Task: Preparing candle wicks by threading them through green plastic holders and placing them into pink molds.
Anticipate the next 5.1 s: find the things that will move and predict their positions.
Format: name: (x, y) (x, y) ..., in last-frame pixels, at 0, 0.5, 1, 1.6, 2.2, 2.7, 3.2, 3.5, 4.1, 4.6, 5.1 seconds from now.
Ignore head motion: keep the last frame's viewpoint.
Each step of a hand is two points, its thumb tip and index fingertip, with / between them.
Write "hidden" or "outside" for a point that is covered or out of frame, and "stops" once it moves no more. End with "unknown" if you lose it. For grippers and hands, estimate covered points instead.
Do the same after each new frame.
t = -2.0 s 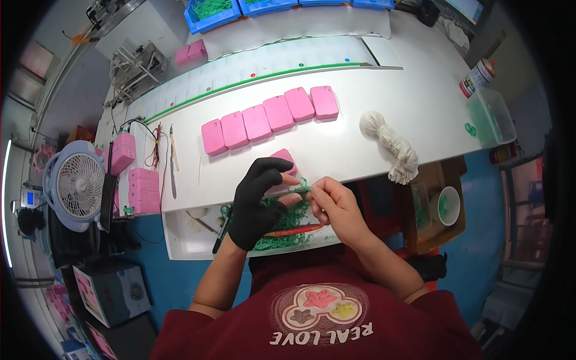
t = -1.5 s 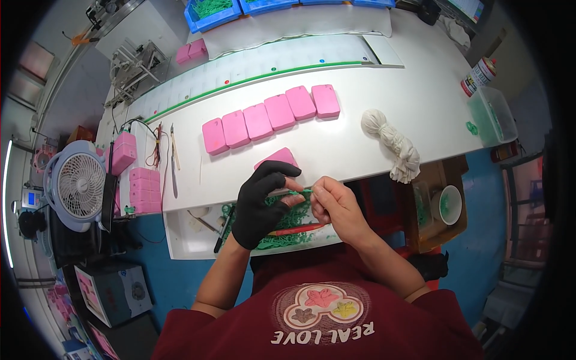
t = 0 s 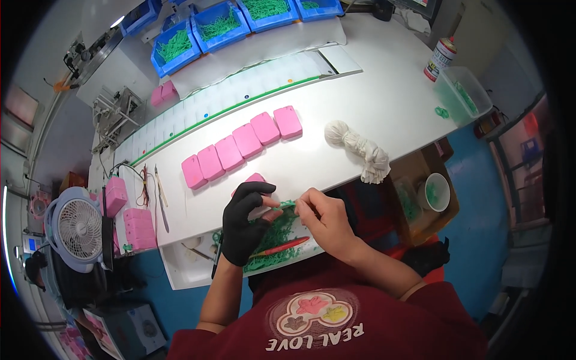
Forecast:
pink rubber mold: (252, 181) (252, 181) (252, 181) (252, 181) (252, 181) (252, 181) (252, 192) (255, 193) (245, 206) (258, 201) (262, 185)
small green molded piece: (287, 204) (289, 206) (288, 204) (291, 204) (291, 204) (405, 189) hidden hidden hidden hidden hidden
left hand: (278, 215)/(274, 205) (282, 214)/(281, 203) (283, 211)/(281, 201) (288, 211)/(287, 200) (286, 211)/(283, 198) (237, 196)/(229, 188) (260, 209)/(236, 178) (265, 206)/(250, 181) (251, 195)/(243, 190) (258, 200)/(248, 187) (266, 200)/(248, 181)
right hand: (296, 204)/(300, 210) (300, 208)/(309, 210) (301, 205)/(311, 208) (299, 207)/(311, 208) (299, 207)/(311, 208) (412, 188)/(410, 197) (431, 160)/(422, 174) (286, 179)/(288, 188) (267, 197)/(265, 201) (267, 192)/(269, 193) (282, 181)/(270, 171)

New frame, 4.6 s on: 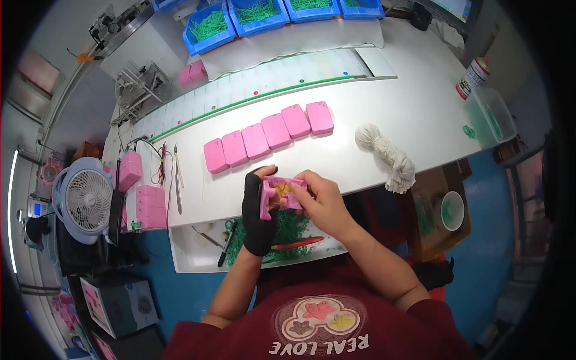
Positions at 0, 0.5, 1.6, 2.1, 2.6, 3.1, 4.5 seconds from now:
pink rubber mold: (281, 195) (286, 180) (285, 181) (285, 182) (281, 183) (282, 184) (291, 199)
white tied cloth pouch: (387, 155) (387, 155) (387, 155) (387, 155) (329, 158) (338, 159) (374, 158)
left hand: (280, 194)/(271, 180) (286, 195)/(271, 173) (285, 196)/(271, 174) (287, 196)/(271, 175) (286, 197)/(266, 183) (286, 197)/(274, 177) (276, 189)/(288, 187)
right hand: (291, 187)/(292, 189) (307, 178)/(295, 167) (298, 199)/(286, 174) (301, 203)/(297, 164) (344, 182)/(327, 159) (359, 172)/(339, 156) (298, 205)/(297, 189)

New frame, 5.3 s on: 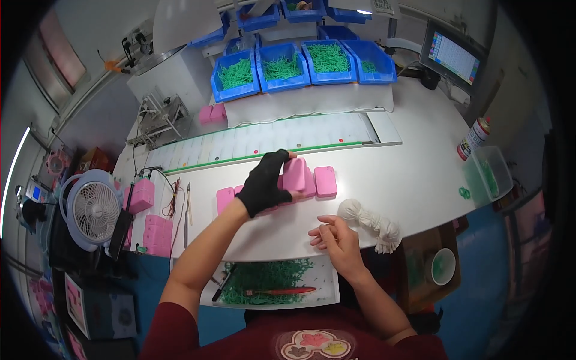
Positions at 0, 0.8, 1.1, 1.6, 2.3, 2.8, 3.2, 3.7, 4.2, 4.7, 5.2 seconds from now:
pink rubber mold: (294, 175) (253, 138) (253, 138) (253, 138) (253, 138) (253, 138) (253, 138) (253, 138) (253, 138) (253, 138) hidden
pink rubber mold: (326, 181) (326, 182) (301, 204) (288, 251) (304, 244) (303, 250) (284, 261) (287, 266) (269, 263) (267, 267) (261, 256)
small green molded piece: hidden hidden hidden hidden hidden (308, 248) (286, 258) (289, 261) (271, 259) (278, 271) (277, 257)
left hand: (298, 197)/(294, 159) (322, 202)/(321, 166) (311, 226)/(303, 180) (293, 267)/(286, 226) (298, 253)/(292, 235) (285, 250)/(282, 230) (299, 280)/(275, 247) (300, 284)/(278, 253) (282, 283)/(262, 250) (253, 277)/(275, 239) (239, 261)/(273, 243)
right hand: (322, 228)/(318, 222) (321, 237)/(320, 229) (332, 237)/(324, 237) (300, 243)/(286, 243) (305, 250)/(301, 241) (314, 249)/(305, 238) (304, 254)/(292, 256) (298, 265)/(297, 266) (295, 282)/(292, 275) (290, 268)/(287, 266) (290, 258)/(290, 257)

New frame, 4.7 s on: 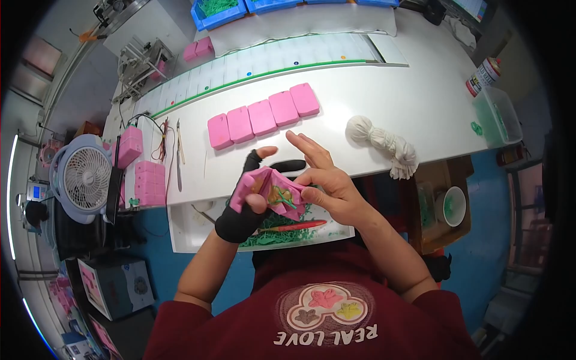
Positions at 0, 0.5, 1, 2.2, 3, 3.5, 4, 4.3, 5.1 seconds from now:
pink rubber mold: (269, 193) (263, 182) (262, 172) (257, 163) (278, 158) (274, 152) stops
small green molded piece: (284, 198) (281, 183) (282, 168) (285, 161) (318, 159) (311, 166) (310, 167) (308, 169) (299, 181)
left hand: (253, 207)/(276, 161) (235, 189)/(275, 168) (242, 185)/(268, 153) (231, 162)/(269, 145) (304, 186)/(273, 142) (305, 186)/(298, 168) (302, 182)/(296, 172) (304, 185)/(296, 160) (298, 188)/(296, 178)
right hand: (297, 195)/(293, 193) (297, 183)/(296, 183) (288, 176)/(297, 165) (299, 162)/(300, 170) (332, 157)/(322, 174) (327, 164)/(317, 181) (325, 167)/(315, 183) (323, 168)/(314, 184) (309, 184)/(313, 187)

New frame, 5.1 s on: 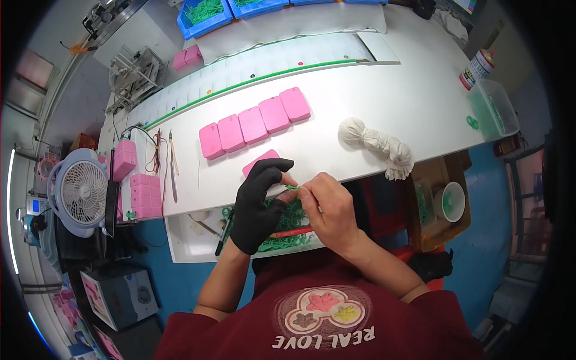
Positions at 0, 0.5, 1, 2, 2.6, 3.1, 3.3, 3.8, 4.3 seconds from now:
left hand: (292, 195)/(290, 185) (290, 194)/(289, 184) (287, 193)/(286, 180) (296, 196)/(281, 168) (288, 192)/(287, 180) stops
right hand: (302, 191)/(306, 194) (305, 184)/(302, 194) (305, 182)/(301, 196) (309, 177)/(304, 186) (303, 187)/(303, 182) (302, 185)/(300, 182) unknown

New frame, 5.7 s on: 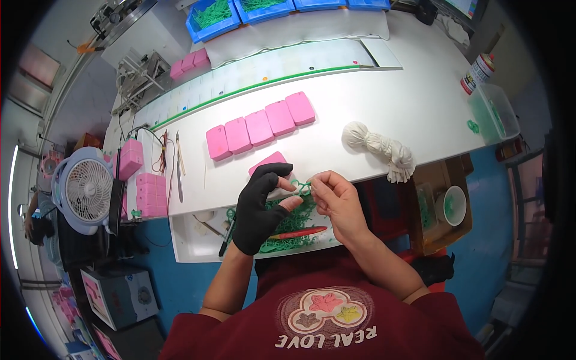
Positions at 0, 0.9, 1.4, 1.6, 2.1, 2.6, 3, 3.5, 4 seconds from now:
pink rubber mold: (269, 163) (269, 163) (269, 163) (269, 163) (269, 163) (285, 175) (298, 181) (293, 183) (288, 190)
left hand: (296, 204)/(290, 191) (295, 204)/(285, 188) (292, 202)/(285, 170) (291, 201)/(288, 172) (269, 183)/(260, 159) (277, 189)/(274, 163) (302, 198)/(283, 171) (297, 188)/(283, 168) (294, 182)/(276, 177)
right hand: (313, 182)/(310, 184) (312, 181)/(309, 185) (314, 181)/(310, 187) (313, 181)/(310, 187) (313, 185)/(316, 189) (313, 168)/(312, 172) (309, 173)/(305, 171) (307, 172)/(302, 177) (299, 181)/(296, 183)

